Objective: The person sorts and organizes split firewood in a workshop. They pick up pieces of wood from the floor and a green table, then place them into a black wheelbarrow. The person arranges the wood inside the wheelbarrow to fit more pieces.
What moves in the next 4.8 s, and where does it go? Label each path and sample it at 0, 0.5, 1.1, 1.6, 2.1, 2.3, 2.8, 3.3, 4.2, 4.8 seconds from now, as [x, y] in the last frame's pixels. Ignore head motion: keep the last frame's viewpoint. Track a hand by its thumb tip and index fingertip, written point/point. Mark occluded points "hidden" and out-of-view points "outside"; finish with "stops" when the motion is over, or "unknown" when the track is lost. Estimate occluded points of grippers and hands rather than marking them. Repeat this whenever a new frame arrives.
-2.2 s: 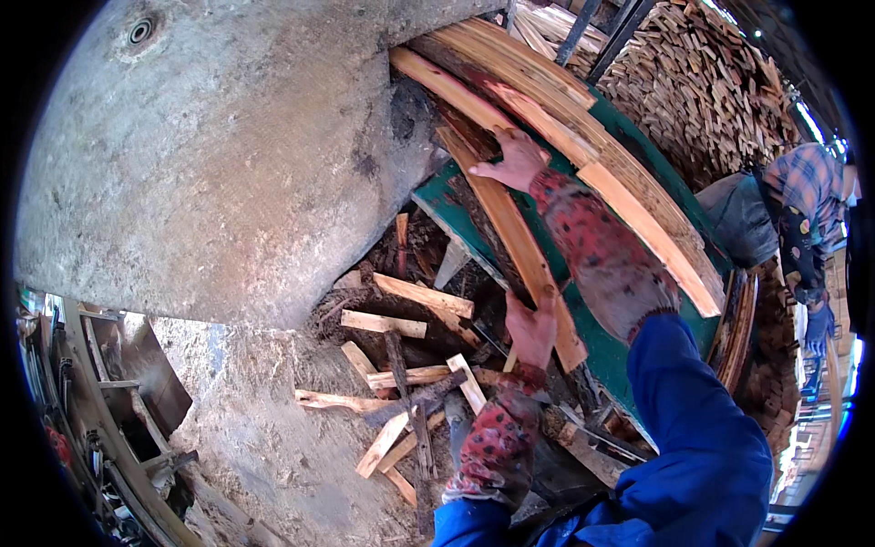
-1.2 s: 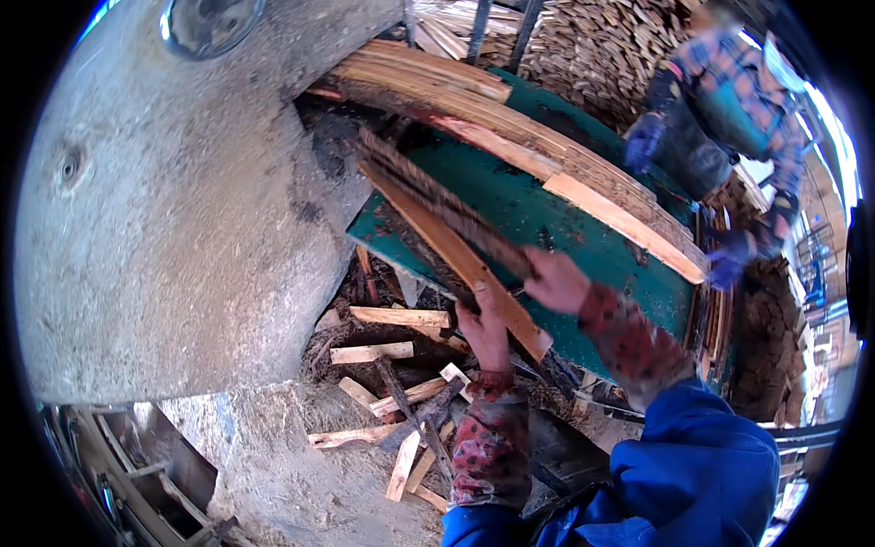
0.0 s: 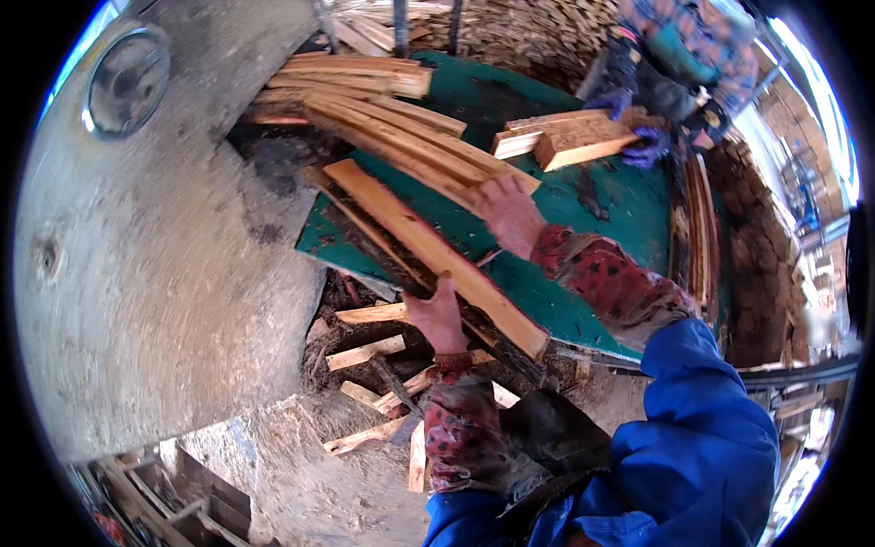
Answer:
bundle of long wood slabs: [428, 260] [403, 269] [412, 291] [454, 335] [451, 330] [454, 331] [449, 373] [559, 359] [601, 367] [581, 389]
long narrow bark-backed plank: [680, 239] [680, 239] [680, 239] [681, 230] [670, 238] [675, 241] [681, 319] [654, 370] hidden hidden
left hand: [439, 277]/[410, 274] [444, 299]/[434, 293] [467, 338]/[450, 336] [503, 368]/[480, 358] [498, 380]/[474, 364] [496, 386]/[469, 368] [492, 434]/[456, 411] [620, 446]/[586, 419] [640, 443]/[620, 423] [600, 469]/[602, 449]
right hand: [485, 216]/[470, 193] [492, 330]/[492, 301] [486, 396]/[487, 350] [659, 277]/[670, 271] [663, 272]/[679, 266] [677, 275]/[680, 277] [672, 383]/[665, 380] [639, 442]/[634, 438] [639, 473]/[619, 459] [600, 506]/[585, 477]

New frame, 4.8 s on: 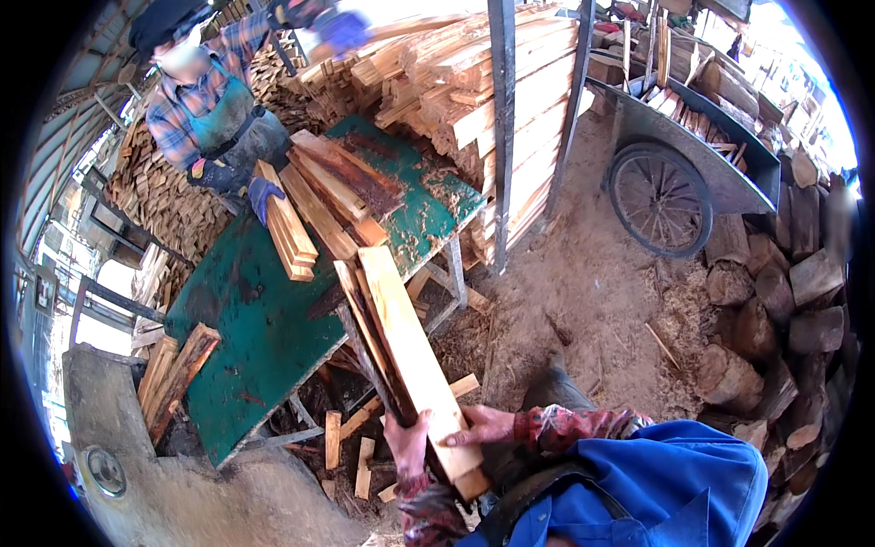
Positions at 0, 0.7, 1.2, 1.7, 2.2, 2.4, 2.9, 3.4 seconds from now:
bundle of long wood slabs: [406, 358] [564, 331] [630, 272] [609, 231] [617, 200] [636, 172] [717, 128] [666, 102]
left hand: [426, 412]/[409, 398] [577, 389]/[555, 357] [661, 298]/[651, 271] [641, 228]/[636, 216] [650, 185]/[643, 178] [677, 157]/[669, 150] [708, 119]/[697, 120] [586, 320]/[583, 328]
right hand: [447, 443]/[441, 423] [584, 379]/[570, 375] [664, 289]/[651, 281] [649, 230]/[637, 232] [649, 199]/[639, 205] [675, 172]/[667, 176] [728, 134]/[723, 140] [682, 272]/[683, 277]

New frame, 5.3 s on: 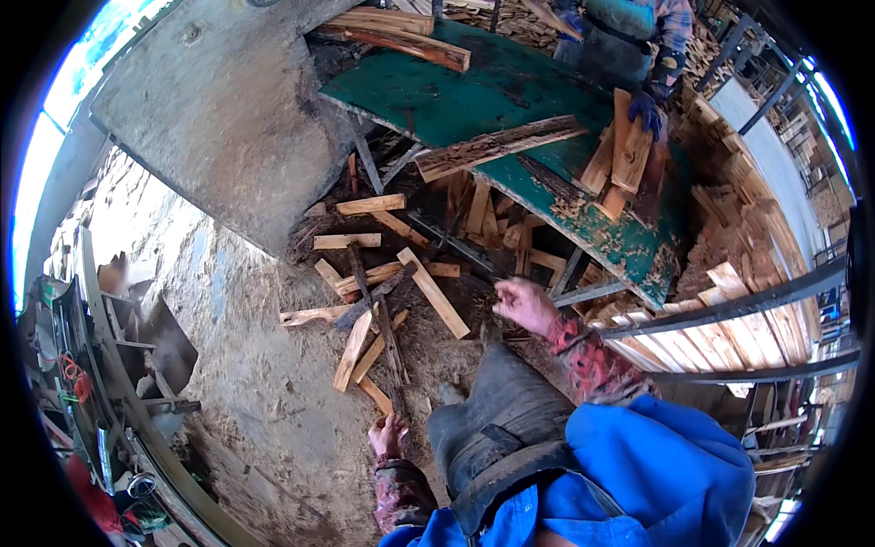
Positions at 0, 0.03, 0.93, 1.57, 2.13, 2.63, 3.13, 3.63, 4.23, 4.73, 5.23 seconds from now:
rough split wood piece with bark: [499, 146] [499, 146] [404, 180] [325, 363] [324, 356] [350, 336] [357, 327] [367, 384] [387, 366] [390, 370] [397, 378]
pale flat plank with knots: [353, 350] [353, 350] [353, 350] [353, 350] [353, 350] [353, 350] [377, 324] [378, 375] [389, 336] [387, 310] [381, 287]
short dark bark stick: [358, 271] [358, 271] [358, 271] [358, 271] [358, 271] [365, 272] [380, 278] [370, 248] stops
dark bark-covered slab: [376, 295] [376, 295] [376, 295] [376, 295] [376, 295] [376, 295] [376, 295] [392, 264] [402, 254] stops
left hand: [394, 412]/[397, 415] [396, 409]/[399, 412] [457, 297]/[454, 299] [387, 347]/[386, 345] [354, 377]/[343, 380] [363, 345]/[344, 339] [372, 354]/[357, 342] [369, 377]/[371, 377] [371, 357]/[378, 354] [374, 369]/[385, 362] [382, 369]/[395, 366]
right hand: [495, 301]/[497, 282] [489, 286]/[491, 265] [439, 192]/[419, 157] [322, 375]/[324, 353] [397, 309]/[402, 297] [372, 301]/[370, 276] [376, 279]/[369, 265] [386, 284]/[380, 275] [403, 338]/[405, 333] [417, 314]/[412, 305] [416, 314]/[415, 303]

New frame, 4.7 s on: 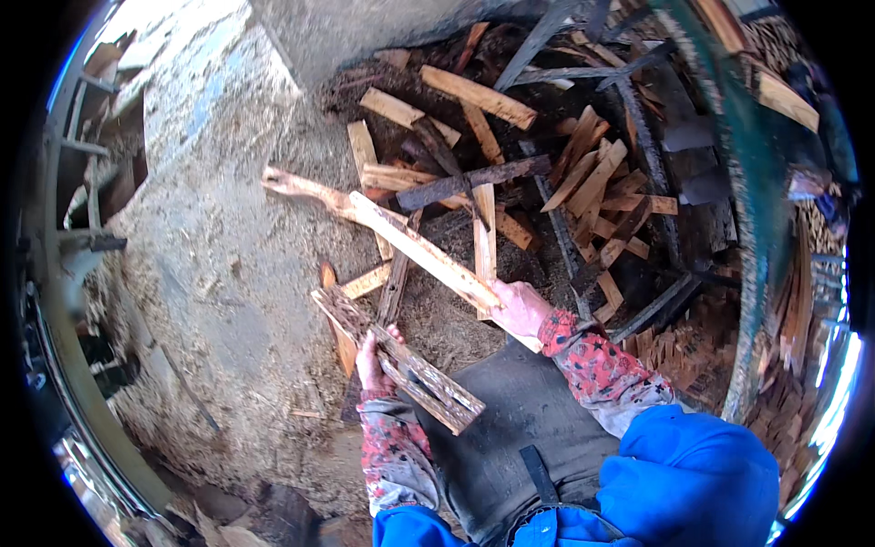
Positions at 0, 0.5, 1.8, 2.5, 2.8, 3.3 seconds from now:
rough split wood piece with bark: [399, 360] [407, 393] [395, 404] [356, 316] [376, 313] [357, 329]
pale flat plank with knots: [440, 268] [494, 283] hidden hidden hidden hidden
wavy-edged wood strip: [328, 197] [328, 197] [328, 197] [328, 221] [339, 217] [354, 232]
left hand: [368, 334]/[388, 328] [390, 358]/[410, 358] [380, 390]/[385, 383] [364, 343]/[342, 330] [386, 341]/[359, 324] [379, 361]/[347, 351]
right hand: [489, 306]/[486, 286] [568, 393]/[562, 355] [496, 328]/[500, 317] [398, 232]/[393, 210] [391, 228]/[383, 194] [439, 227]/[430, 235]

